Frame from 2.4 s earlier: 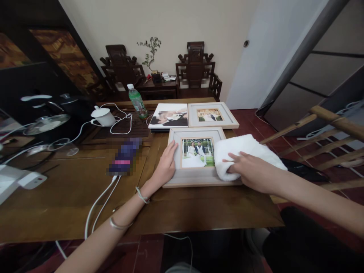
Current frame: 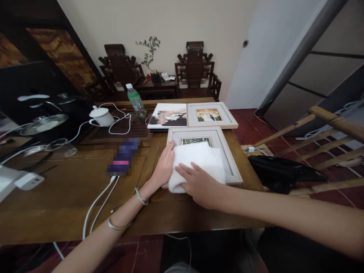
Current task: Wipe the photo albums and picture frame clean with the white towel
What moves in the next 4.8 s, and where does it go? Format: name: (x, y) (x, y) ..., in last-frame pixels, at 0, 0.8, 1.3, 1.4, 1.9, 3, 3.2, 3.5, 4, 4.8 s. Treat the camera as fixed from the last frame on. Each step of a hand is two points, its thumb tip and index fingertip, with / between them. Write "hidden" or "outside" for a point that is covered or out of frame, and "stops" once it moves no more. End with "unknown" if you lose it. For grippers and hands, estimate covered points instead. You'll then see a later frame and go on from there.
white folded towel: (197, 167) (186, 128) (227, 124) (233, 127) (251, 166) (230, 183) (218, 164) (212, 121) (215, 161) (210, 131)
left hand: (173, 151)/(176, 142) (172, 158)/(183, 150) (171, 160)/(183, 150) (171, 159)/(183, 150) (170, 158)/(182, 149) (171, 157)/(181, 149) (171, 158)/(181, 149) (171, 158)/(181, 148) (171, 159)/(181, 149) (174, 156)/(181, 149)
right hand: (188, 189)/(182, 184) (180, 141)/(175, 139) (224, 133)/(215, 136) (231, 136)/(221, 139) (239, 185)/(230, 184) (225, 211)/(212, 202) (216, 184)/(198, 177) (214, 136)/(200, 135) (218, 183)/(200, 176) (213, 145)/(197, 143)

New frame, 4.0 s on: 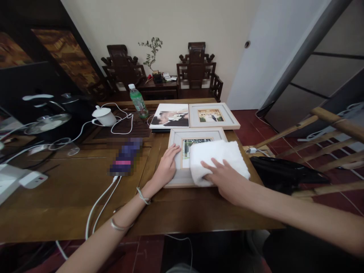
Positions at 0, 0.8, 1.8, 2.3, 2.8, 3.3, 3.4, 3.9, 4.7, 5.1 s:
white folded towel: (217, 162) (212, 132) (210, 129) (219, 165) (212, 141) (214, 147) (217, 157) (214, 155) (211, 173) (195, 150)
right hand: (220, 184)/(202, 176) (215, 146)/(199, 144) (213, 144)/(197, 140) (224, 184)/(199, 179) (218, 157)/(199, 152) (218, 163)/(199, 159) (220, 175)/(200, 170) (217, 174)/(196, 166) (212, 195)/(190, 190) (191, 171)/(183, 167)

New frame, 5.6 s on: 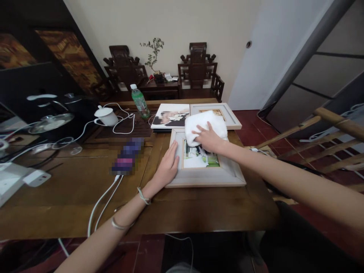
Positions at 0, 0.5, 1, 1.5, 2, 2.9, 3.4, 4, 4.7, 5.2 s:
white folded towel: (205, 128) (240, 146) (230, 148) (221, 135) (229, 170) (228, 152) (219, 160) (214, 135) (211, 159) (209, 133)
left hand: (179, 156)/(179, 142) (174, 157)/(180, 144) (177, 157)/(183, 149) stops
right hand: (204, 141)/(194, 142) (236, 163)/(224, 162) (229, 162)/(213, 160) (218, 148)/(207, 145) (232, 192)/(211, 183) (228, 171)/(211, 163) (221, 179)/(200, 170) (219, 149)/(201, 148) (218, 181)/(198, 175) (214, 147)/(196, 146)

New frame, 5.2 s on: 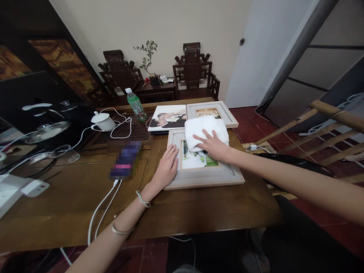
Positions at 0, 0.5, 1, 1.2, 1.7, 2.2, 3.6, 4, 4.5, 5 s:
white folded towel: (206, 133) (215, 175) (203, 127) (203, 134) (204, 172) (192, 131) (230, 130) (245, 154) (208, 163) (226, 161)
left hand: (178, 158)/(181, 149) (178, 158)/(180, 149) (178, 157)/(181, 149) (178, 157)/(181, 148) (176, 153)/(179, 146) (179, 157)/(176, 142) (172, 162)/(181, 149) stops
right hand: (212, 147)/(195, 146) (224, 200)/(197, 193) (209, 141)/(190, 139) (207, 148)/(190, 147) (208, 197)/(186, 192) (187, 146)/(180, 146) (227, 142)/(217, 143) (242, 171)/(232, 174) (200, 186)/(195, 183) (217, 183)/(211, 182)

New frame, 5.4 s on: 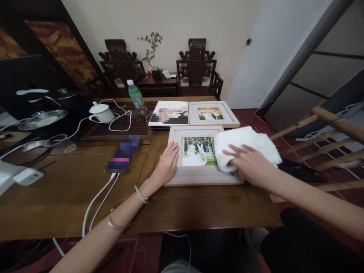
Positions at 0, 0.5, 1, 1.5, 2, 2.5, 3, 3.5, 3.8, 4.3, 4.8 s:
white folded towel: (245, 149) (214, 127) (225, 170) (212, 131) (216, 158) (196, 153) (201, 129) (236, 139) (247, 167) (222, 128) (227, 174)
left hand: (178, 155)/(182, 147) (178, 154)/(182, 147) (178, 155)/(182, 147) (178, 155)/(182, 147) (178, 155)/(182, 147) (177, 151)/(178, 140) (174, 158)/(179, 142) (173, 159)/(182, 146) stops
right hand: (242, 164)/(230, 167) (213, 138)/(202, 135) (226, 191)/(207, 183) (216, 144)/(199, 141) (219, 177)/(198, 172) (192, 175)/(183, 172) (198, 141)/(189, 141) (234, 153)/(221, 154) (242, 182)/(228, 183) (219, 140)/(209, 137) (229, 195)/(206, 187)

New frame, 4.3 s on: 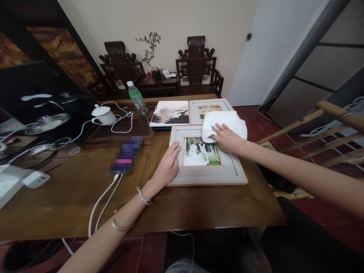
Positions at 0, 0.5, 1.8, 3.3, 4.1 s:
white folded towel: (224, 127) (229, 173) (214, 159) (196, 134) (225, 160)
left hand: (176, 157)/(183, 147) (180, 157)/(183, 146) (182, 156)/(183, 147) (178, 151)/(179, 139) (179, 155)/(183, 146)
right hand: (220, 139)/(210, 136) (232, 194)/(208, 186) (217, 178)/(197, 174) (187, 150)/(180, 147) (213, 183)/(208, 181)

